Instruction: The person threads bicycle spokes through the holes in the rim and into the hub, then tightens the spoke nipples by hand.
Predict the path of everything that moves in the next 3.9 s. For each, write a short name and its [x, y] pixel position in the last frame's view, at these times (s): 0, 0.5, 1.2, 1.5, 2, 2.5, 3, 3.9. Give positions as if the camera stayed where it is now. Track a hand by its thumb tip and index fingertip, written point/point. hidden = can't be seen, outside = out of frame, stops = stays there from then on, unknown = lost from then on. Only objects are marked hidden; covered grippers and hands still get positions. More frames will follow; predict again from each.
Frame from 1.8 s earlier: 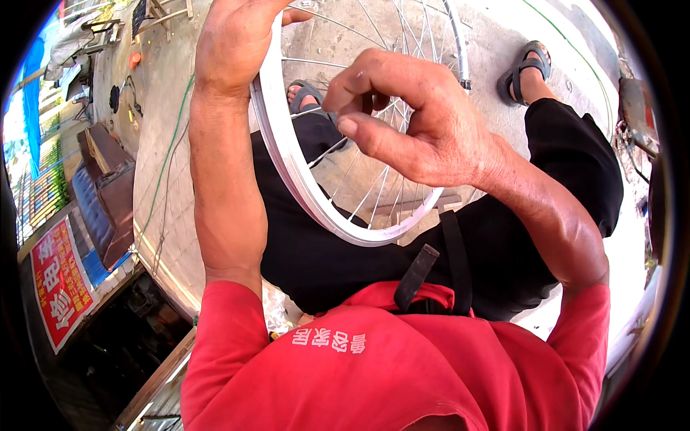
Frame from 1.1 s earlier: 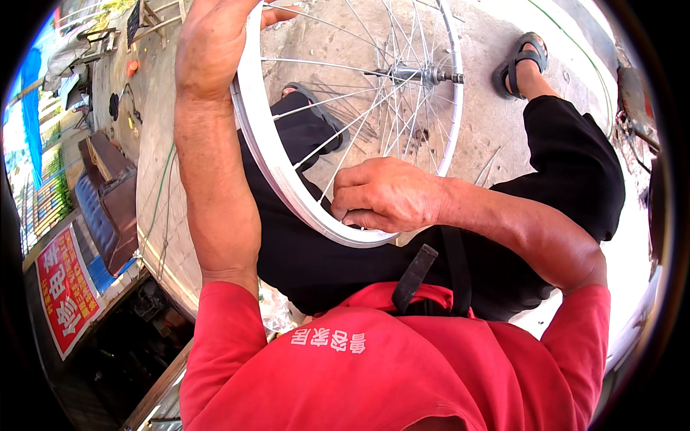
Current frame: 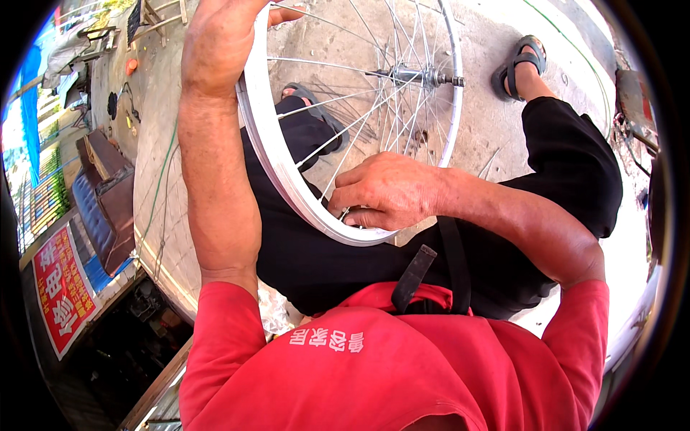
silver spoked bicycle wheel: [375, 86] [374, 83] [377, 81] [378, 71] [399, 69] [369, 57] [342, 60] [360, 57]
right hand: [353, 223]/[345, 213] [352, 222]/[343, 212] [353, 222]/[344, 210] [361, 215]/[354, 203] [365, 85]/[354, 90] [294, 23]/[308, 45] [303, 70]/[293, 55] [278, 93]/[274, 80]

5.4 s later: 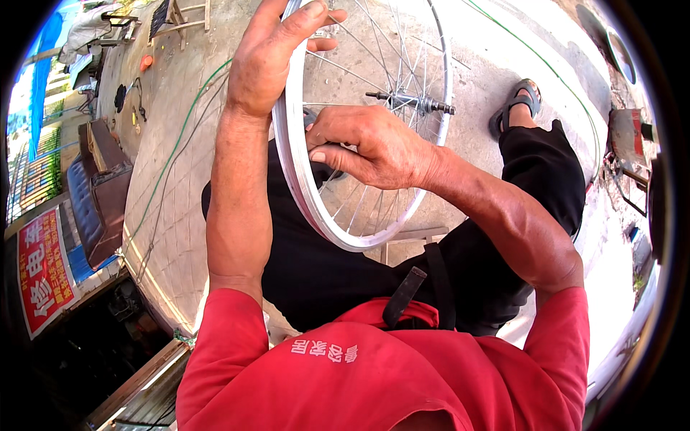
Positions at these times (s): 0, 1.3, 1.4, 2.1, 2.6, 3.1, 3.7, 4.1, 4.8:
left hand: [311, 6]/outside [298, 5]/outside [299, 7]/outside [301, 6]/outside [299, 6]/outside [298, 3]/outside [297, 7]/outside [296, 3]/outside [319, 5]/outside
right hand: [320, 164]/[313, 148] [328, 197]/[324, 180] [328, 199]/[325, 181] [326, 199]/[322, 189] [342, 202]/[327, 183] [346, 221]/[333, 210] [340, 221]/[333, 213] [338, 220]/[335, 213] [313, 113]/[309, 116]

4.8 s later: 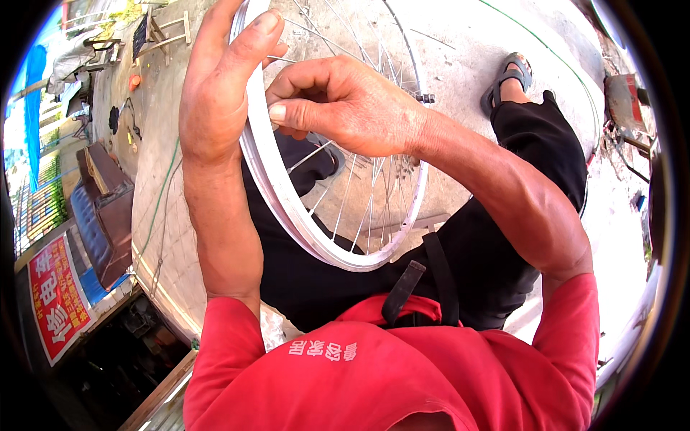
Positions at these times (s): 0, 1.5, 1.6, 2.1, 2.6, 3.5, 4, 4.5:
silver spoked bicycle wheel: [345, 113] [345, 107] [345, 108] [352, 108] [375, 89] [364, 87] [395, 60] [360, 92]
left hand: [259, 12]/outside outside outside outside [298, 18]/outside outside [383, 135]/[338, 56] [310, 94]/[310, 40]
right hand: [277, 119]/[278, 122] [299, 182]/[293, 169] [299, 181]/[293, 169] [299, 66]/[298, 63] outside [354, 70]/[354, 66] [373, 17]/[372, 20] [363, 20]/[361, 27]

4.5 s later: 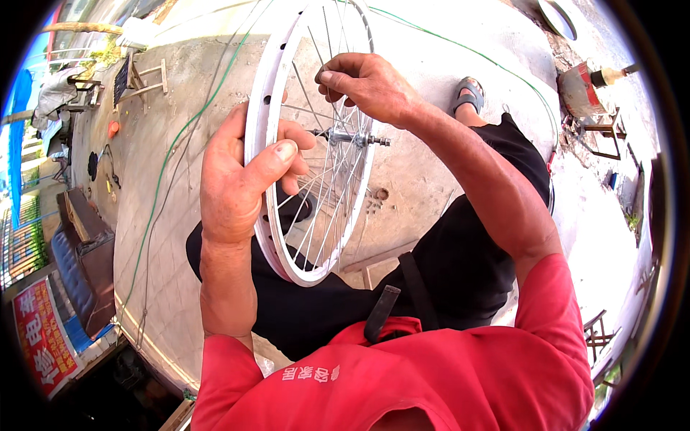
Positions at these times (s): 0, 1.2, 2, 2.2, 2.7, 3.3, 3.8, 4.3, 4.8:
silver spoked bicycle wheel: [323, 138] [310, 136] [313, 129] [313, 126] [307, 124] [306, 124] [297, 134] [306, 141] [314, 139]
left hand: [285, 143]/[282, 98] [233, 79]/[264, 63] [226, 87]/[253, 67] [218, 82]/[246, 66] [202, 72]/[240, 63] [205, 66]/[254, 52] [174, 109]/[222, 63] [230, 121]/[251, 86] [237, 120]/[255, 80]
right hand: [323, 75]/[321, 79] [307, 201]/[302, 188] [347, 228]/[344, 214] [347, 229]/[346, 214] [339, 187]/[337, 169] [317, 159]/[318, 143] [307, 99]/[319, 106] [320, 94]/[330, 100] [335, 122]/[328, 116]

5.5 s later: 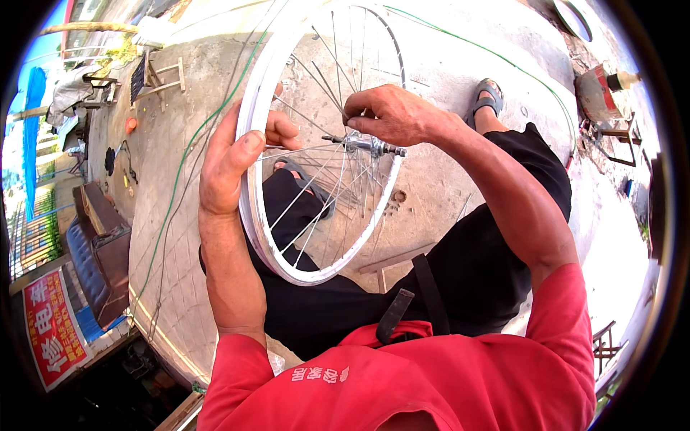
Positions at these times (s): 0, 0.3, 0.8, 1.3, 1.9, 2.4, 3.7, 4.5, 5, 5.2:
right hand: [356, 122]/[353, 119] [356, 126]/[353, 123] [356, 134]/[352, 128] [355, 124]/[352, 121] [350, 138]/[347, 132] [350, 128]/[348, 123] [345, 104]/[346, 102] [342, 109]/[343, 106] [340, 118]/[340, 113] [340, 124]/[337, 117]

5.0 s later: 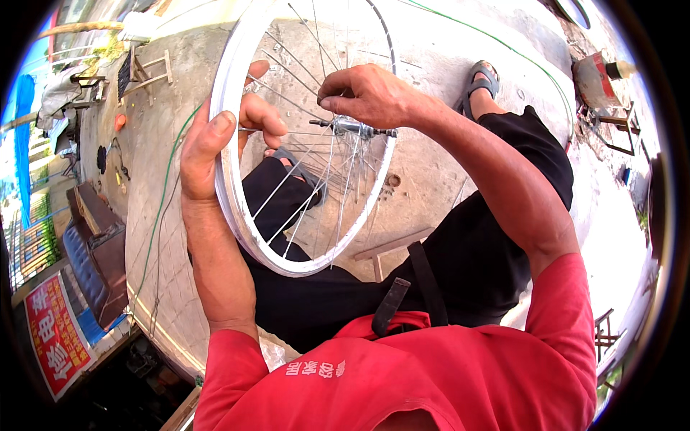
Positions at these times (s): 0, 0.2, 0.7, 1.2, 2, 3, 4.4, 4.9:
silver spoked bicycle wheel: [321, 127] [319, 128] [306, 133] [303, 134] [307, 133] [314, 131] [326, 106] [327, 102]
left hand: [226, 113]/[259, 69] [223, 110]/[261, 70] [204, 86]/[275, 62] [231, 67]/[282, 52] [212, 71]/[276, 57] [214, 82]/[268, 90] [188, 137]/[248, 124] [177, 158]/[237, 132]
right hand: [328, 102]/[328, 97] [327, 107]/[325, 101] [320, 135]/[314, 124] [323, 145]/[314, 139] [320, 150]/[314, 141] [316, 136]/[313, 129] [362, 212]/[362, 207] [370, 216]/[368, 209]

